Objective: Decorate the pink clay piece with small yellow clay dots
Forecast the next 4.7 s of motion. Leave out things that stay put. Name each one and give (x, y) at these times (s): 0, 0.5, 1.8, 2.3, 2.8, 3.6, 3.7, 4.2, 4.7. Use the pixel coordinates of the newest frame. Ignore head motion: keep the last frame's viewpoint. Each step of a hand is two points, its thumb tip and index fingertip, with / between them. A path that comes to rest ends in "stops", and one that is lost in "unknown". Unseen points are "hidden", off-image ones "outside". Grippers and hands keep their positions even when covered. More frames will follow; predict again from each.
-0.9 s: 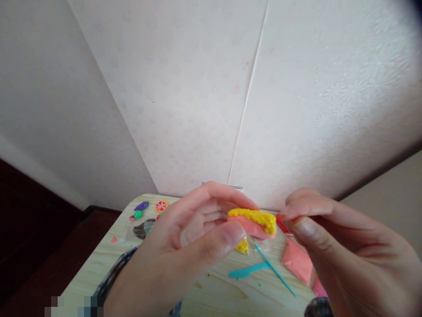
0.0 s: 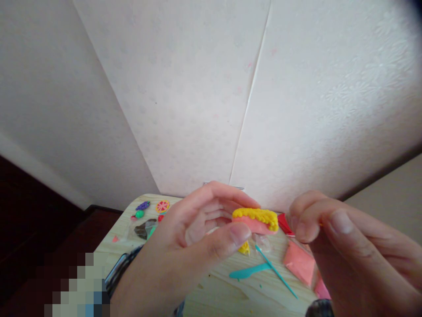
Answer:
pink clay piece with yellow dots: (256, 221) (262, 225) (263, 226) (261, 228) (265, 230) (265, 232) (265, 232) stops
small yellow clay dot: (321, 223) (325, 226) (314, 245) hidden hidden hidden hidden (315, 254) hidden
left hand: (263, 217)/(261, 213) (265, 231)/(274, 227) (278, 262)/(275, 208) (282, 268)/(280, 210) (283, 270)/(278, 211) (285, 269)/(279, 217) (284, 269)/(282, 216) (284, 270)/(282, 217) (280, 270)/(280, 214)
right hand: (325, 214)/(303, 250) (341, 221)/(309, 252) (325, 256)/(297, 253) unknown

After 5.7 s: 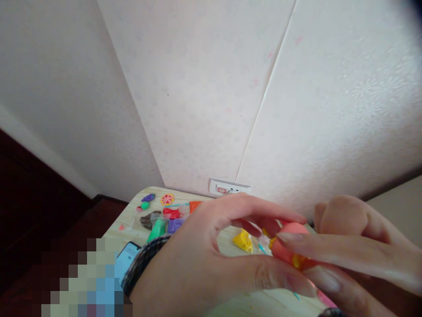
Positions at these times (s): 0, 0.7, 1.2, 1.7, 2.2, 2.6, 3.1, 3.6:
pink clay piece with yellow dots: (290, 245) (294, 248) hidden hidden (297, 253) (292, 243) (288, 238) (283, 227)
left hand: (322, 300)/(316, 235) (319, 298)/(323, 231) unknown

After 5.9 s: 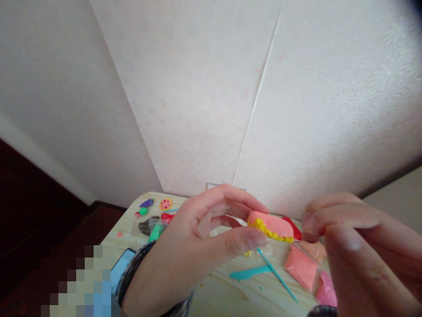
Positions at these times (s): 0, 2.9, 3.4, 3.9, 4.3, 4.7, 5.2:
pink clay piece with yellow dots: (271, 226) (268, 219) (267, 218) (273, 220) (271, 216) (268, 215) (273, 220)
left hand: (274, 231)/(271, 223) (276, 227)/(268, 218) (273, 227)/(267, 218) (275, 227)/(265, 218) (261, 211)/(268, 209) (260, 204)/(264, 210) (262, 207)/(264, 215)

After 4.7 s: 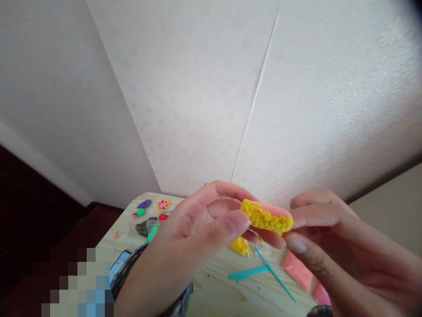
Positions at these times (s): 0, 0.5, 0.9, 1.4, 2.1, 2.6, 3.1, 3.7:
pink clay piece with yellow dots: (267, 217) (272, 222) (266, 217) (268, 218) (273, 223) (266, 218) (274, 226) (279, 230)
left hand: (259, 206)/(263, 212) (261, 209)/(263, 216) (257, 206)/(259, 211) (264, 211)/(266, 215) (261, 210)/(266, 216) (256, 212)/(260, 209) (281, 241)/(265, 221) (286, 253)/(274, 228)
right hand: (283, 232)/(279, 238) (284, 228)/(285, 246) (288, 224)/(281, 232) (281, 228)/(273, 229) (291, 224)/(287, 234) unknown

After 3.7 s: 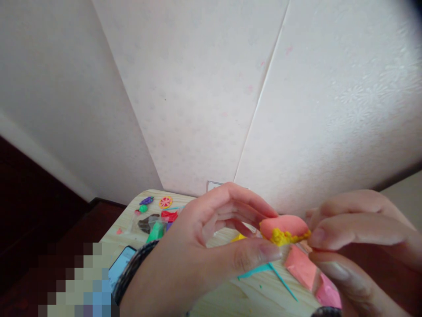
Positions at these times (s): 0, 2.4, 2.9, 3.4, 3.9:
pink clay piece with yellow dots: (285, 230) (278, 221) (275, 221) (271, 219) (272, 222)
left hand: (292, 254)/(279, 227) (278, 225)/(269, 216) (273, 213)/(275, 213) (270, 213)/(270, 216) (270, 212)/(271, 217)
right hand: (309, 253)/(303, 255) (306, 240)/(296, 227) (288, 226)/(277, 229) (288, 230)/(285, 234) (288, 232)/(291, 245)

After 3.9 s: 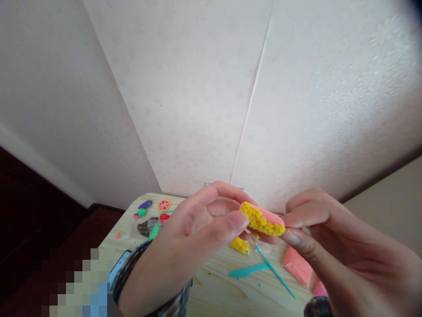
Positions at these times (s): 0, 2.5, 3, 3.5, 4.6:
small yellow clay dot: hidden (312, 226) (295, 219) (307, 230) (327, 216)
left hand: (258, 210)/(262, 215) (263, 229)/(258, 217) (268, 228)/(260, 214) (273, 228)/(263, 218) (271, 223)/(260, 215)
right hand: (279, 228)/(282, 241) (297, 225)/(301, 231) (300, 223)/(291, 222) (297, 226)/(306, 234) (304, 222)/(315, 221)

